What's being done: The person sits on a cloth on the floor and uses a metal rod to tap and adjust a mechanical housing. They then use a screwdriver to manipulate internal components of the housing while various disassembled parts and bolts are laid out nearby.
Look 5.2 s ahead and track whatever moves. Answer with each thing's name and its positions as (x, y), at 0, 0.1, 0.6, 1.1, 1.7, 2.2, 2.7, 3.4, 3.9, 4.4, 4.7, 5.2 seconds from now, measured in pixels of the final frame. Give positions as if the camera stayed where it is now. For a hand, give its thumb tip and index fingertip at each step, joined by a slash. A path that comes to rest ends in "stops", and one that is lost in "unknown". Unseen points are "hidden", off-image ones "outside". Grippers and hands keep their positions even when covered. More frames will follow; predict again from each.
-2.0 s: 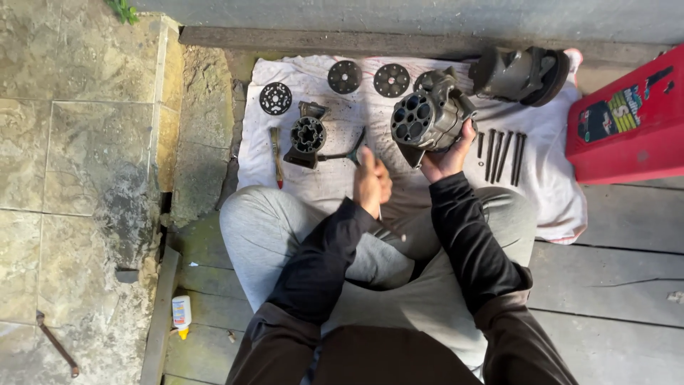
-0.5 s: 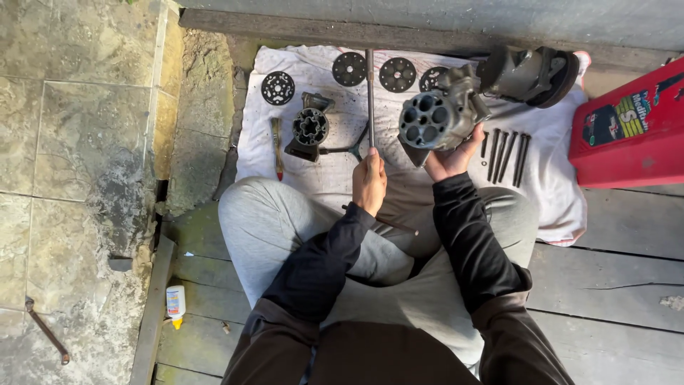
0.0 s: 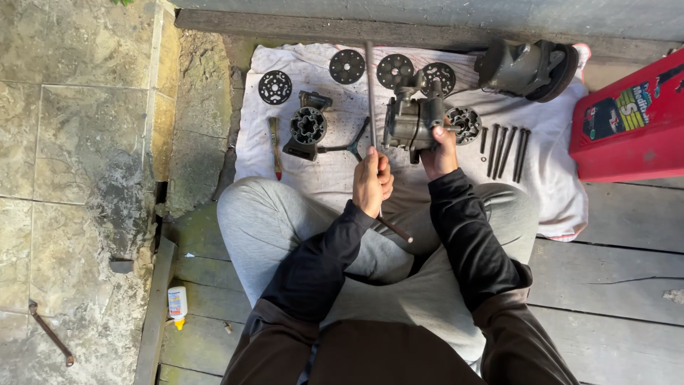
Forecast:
metal compressor housing with cylinder bores: (415, 121) (414, 123) (426, 112) (427, 108) (420, 112) (421, 113) (421, 112) (410, 129) (407, 136) (397, 140) (400, 145) (392, 143)
long T-handle socket wrench: (374, 139) (360, 140) (390, 164) (319, 102) (249, 97) (258, 105) (264, 108) (259, 106) (258, 110) (253, 117) stops
left hand: (367, 145)/(381, 166) (363, 149)/(381, 169) (383, 149)/(390, 179) (314, 103)/(337, 128) (251, 96)/(257, 110) (261, 108)/(260, 110) (258, 116)/(250, 109) (266, 114)/(254, 114) (272, 111)/(264, 108) (308, 108)/(297, 97) (391, 190)/(361, 125) (405, 176)/(383, 133)
right hand: (439, 131)/(433, 113) (437, 130)/(433, 112) (456, 124)/(442, 106) (462, 118)/(443, 104) (458, 110)/(434, 106) (458, 107)/(431, 105) (455, 110)/(431, 108) (439, 125)/(421, 119) (435, 132)/(417, 128) (424, 135)/(409, 132) (430, 143)/(414, 138) (418, 141)/(406, 128)

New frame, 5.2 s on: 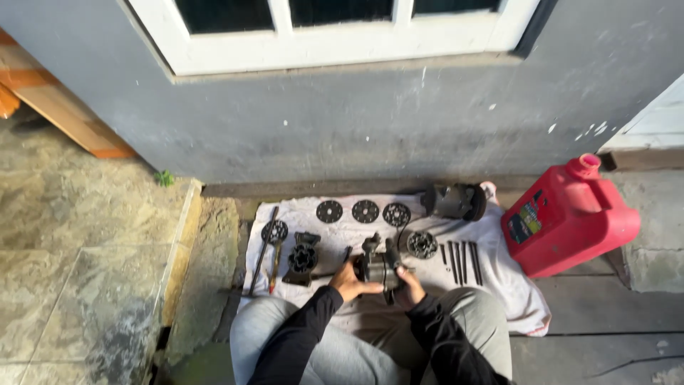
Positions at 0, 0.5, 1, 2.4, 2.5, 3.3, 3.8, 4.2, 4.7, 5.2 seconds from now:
metal compressor housing with cylinder bores: (378, 267) (384, 276) (387, 283) (381, 261) (385, 263) (384, 268) (381, 270) stops
left hand: (391, 288)/(371, 259) (382, 299)/(375, 274) (387, 309)/(377, 279) (388, 281)/(365, 250) (389, 287)/(368, 252) (382, 269)/(369, 253) (377, 264)/(366, 259) (376, 264)/(368, 262) (374, 262)/(369, 260) (367, 248)/(367, 253)
right hand: (400, 266)/(389, 258) (416, 274)/(385, 274) (410, 278)/(398, 271) (403, 266)/(396, 257) (411, 263)/(392, 257) (392, 281)/(394, 252) (390, 268)/(392, 255) (391, 270)/(389, 259) (391, 269)/(395, 259) (378, 278)/(396, 253)

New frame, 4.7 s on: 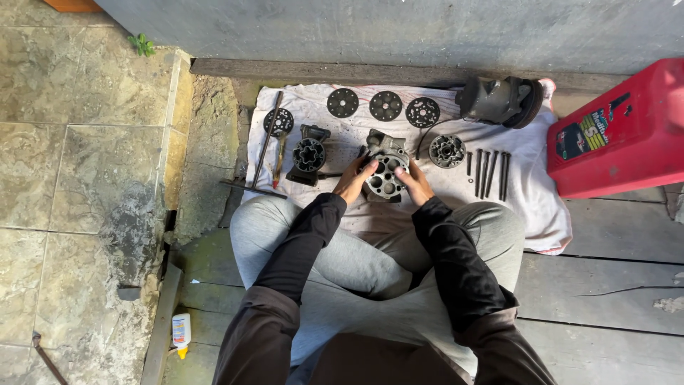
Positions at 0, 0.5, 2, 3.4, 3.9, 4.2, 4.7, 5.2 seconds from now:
left hand: (379, 161)/(373, 158) (372, 146)/(371, 150) (378, 158)/(373, 157) (386, 148)/(377, 153) (375, 144)/(375, 152) (373, 149)/(377, 161) (362, 142)/(372, 154) (375, 152)/(375, 152)
right hand: (398, 169)/(402, 157) (383, 179)/(406, 151) (409, 153)/(404, 156) (397, 162)/(404, 156) (422, 159)/(407, 156) (402, 166)/(399, 165) (424, 160)/(425, 162) (468, 168)/(471, 161)

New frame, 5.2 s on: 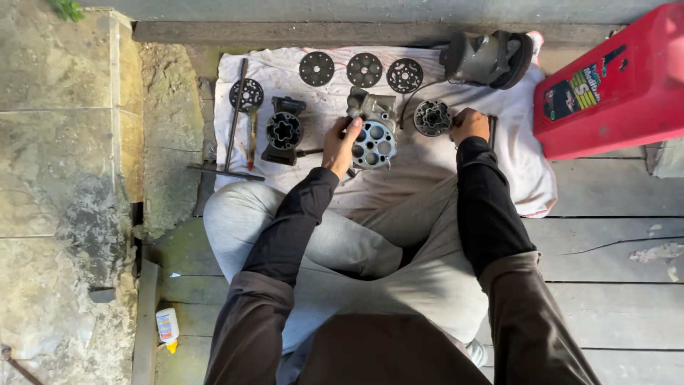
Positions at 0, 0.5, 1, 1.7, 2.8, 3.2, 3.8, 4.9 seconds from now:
short dark bolt: (457, 122) (459, 115) (406, 131) (396, 130) hidden hidden hidden hidden
left hand: (361, 117)/(359, 118) (371, 118)/(362, 119) (372, 124)/(361, 125) (373, 127)/(362, 127) (375, 128)/(366, 131) (374, 126)/(365, 131) (372, 125)/(364, 131) (366, 120)/(363, 120)
right hand: (455, 127)/(457, 119) (463, 112)/(469, 102) (410, 134)/(418, 130) (398, 136)/(402, 136) (390, 132)/(387, 124) (393, 131)/(389, 122) (389, 133)/(389, 123) (379, 145)/(400, 124)

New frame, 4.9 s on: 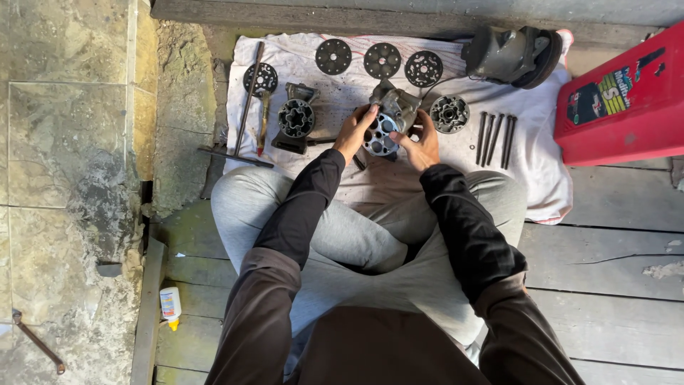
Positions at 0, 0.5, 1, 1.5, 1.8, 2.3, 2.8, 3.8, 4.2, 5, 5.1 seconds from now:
Y-shaped three-way socket wrench: (327, 140) (327, 140) (327, 140) (340, 147) (339, 146) (325, 124) (334, 122) (342, 125) (348, 129) (362, 148) (362, 148)
left hand: (380, 106)/(377, 106) (374, 107)/(365, 98) (330, 115)/(327, 108) (336, 142)/(338, 130) (335, 137)/(336, 129) (332, 112)/(328, 107) (346, 108)/(346, 102) (336, 117)/(335, 117) (342, 126)/(338, 128) (346, 124)/(343, 125) (357, 122)/(354, 121)
right hand: (392, 133)/(416, 111) (392, 127)/(415, 110) (391, 130)/(413, 111) (390, 129)/(413, 110) (391, 127)/(413, 109) (391, 128)/(414, 109) (388, 128)/(418, 106) (393, 123)/(399, 101) (398, 122)/(393, 105) (402, 118)/(398, 113) (400, 118)/(398, 112)

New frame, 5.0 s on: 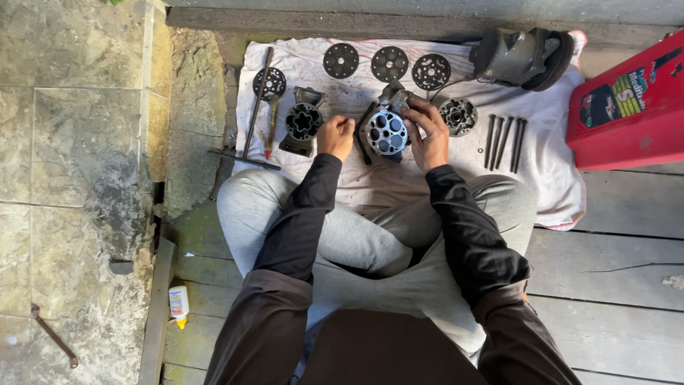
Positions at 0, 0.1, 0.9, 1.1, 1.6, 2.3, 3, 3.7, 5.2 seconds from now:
left hand: (351, 124)/(348, 125) (361, 122)/(358, 121) (364, 121)/(363, 119) (364, 121)/(363, 119) (364, 121)/(362, 119) (364, 122)/(363, 120) (364, 121)/(363, 118) (364, 120)/(364, 117) (376, 112)/(371, 106)
right hand: (404, 117)/(401, 112) (402, 117)/(400, 111) (402, 117)/(396, 108) (399, 117)/(398, 108) (399, 116)/(396, 110) (400, 117)/(395, 110) (399, 117)/(400, 105) (399, 116)/(397, 111) (380, 134)/(415, 91)

